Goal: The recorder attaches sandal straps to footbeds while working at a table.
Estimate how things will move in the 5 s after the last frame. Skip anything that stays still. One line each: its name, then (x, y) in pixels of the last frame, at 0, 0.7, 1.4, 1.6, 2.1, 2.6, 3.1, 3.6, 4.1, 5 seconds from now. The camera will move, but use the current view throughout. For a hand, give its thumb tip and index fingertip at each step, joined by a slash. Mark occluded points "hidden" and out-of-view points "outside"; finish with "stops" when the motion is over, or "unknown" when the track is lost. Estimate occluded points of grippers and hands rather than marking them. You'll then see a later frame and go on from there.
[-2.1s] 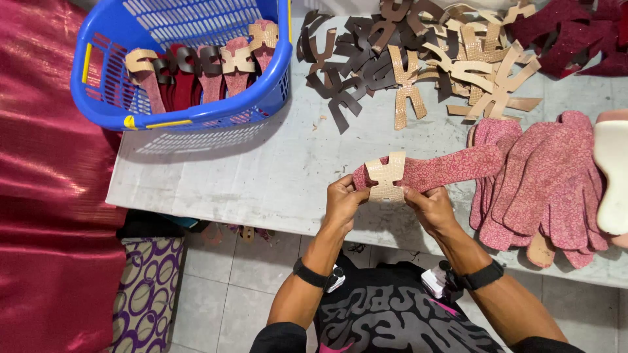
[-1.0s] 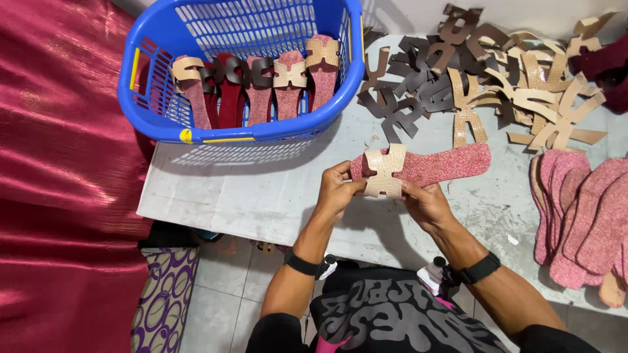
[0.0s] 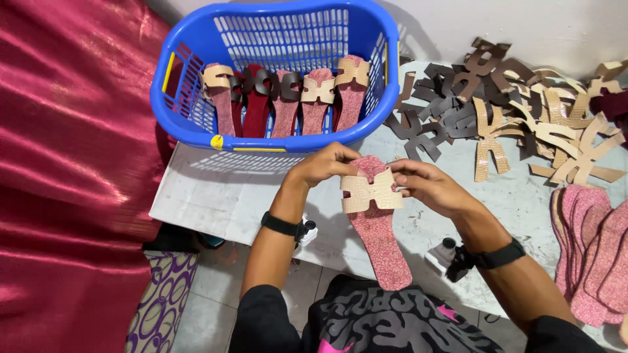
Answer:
pink sandal footbed with beige H-shaped strap: (377, 221) (374, 221) (378, 204) (372, 199) (361, 202) (360, 203) (373, 208) (383, 211) (371, 207) (266, 57)
left hand: (359, 174)/(368, 172) (357, 169)/(365, 170) (347, 168)/(353, 154) (359, 186)/(353, 162) (352, 179)/(351, 166) (352, 182)/(353, 170) (367, 188)/(366, 175) (374, 187)/(374, 178) (363, 183)/(366, 175) (249, 32)/(247, 9)
right hand: (399, 179)/(385, 173) (378, 202)/(373, 187) (388, 189)/(384, 179) (383, 181)/(381, 170) (372, 189)/(379, 164) (372, 190)/(380, 169) (385, 195)/(391, 176) (395, 196)/(400, 179) (382, 193)/(385, 178) (277, 3)/outside

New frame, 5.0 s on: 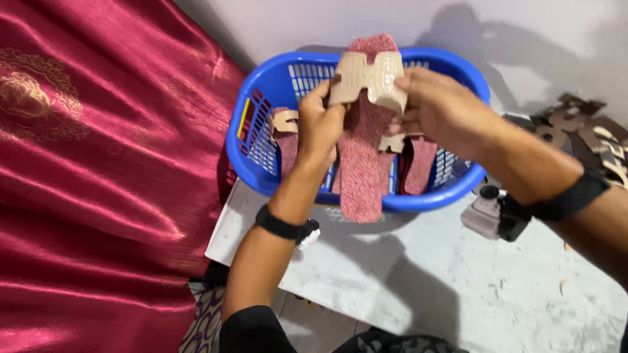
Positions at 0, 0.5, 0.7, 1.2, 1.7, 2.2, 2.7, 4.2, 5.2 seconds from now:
pink sandal footbed with beige H-shaped strap: (364, 127) (328, 79) (323, 100) (321, 127) (313, 142) (315, 145) (313, 143) (315, 145) (318, 147)
left hand: (345, 98)/(347, 76) (320, 51)/(323, 37) (319, 81)/(322, 77) (318, 109)/(316, 105) (306, 126)/(301, 123) (309, 128)/(305, 126) (307, 129)/(310, 129) (310, 115)/(302, 123) (314, 109)/(305, 120)
right hand: (399, 86)/(383, 77) (348, 32)/(340, 44) (338, 60)/(332, 70) (328, 89)/(326, 95) (321, 106)/(319, 112) (325, 110)/(321, 114) (325, 111)/(322, 114) (329, 115)/(326, 117) (326, 119)/(322, 126)

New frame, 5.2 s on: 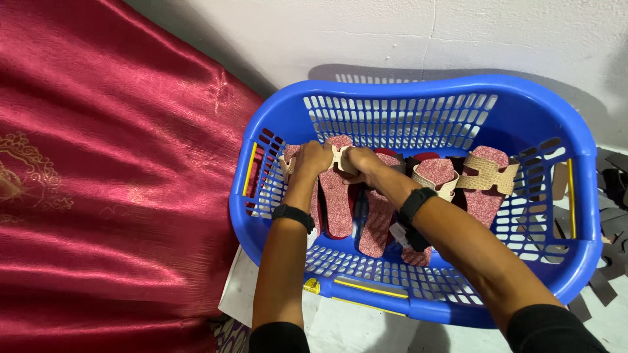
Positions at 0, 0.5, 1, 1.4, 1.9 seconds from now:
left hand: (330, 140)/(318, 150) (327, 141)/(321, 152) (322, 147)/(318, 148) (314, 146)/(316, 140) (335, 161)/(333, 134)

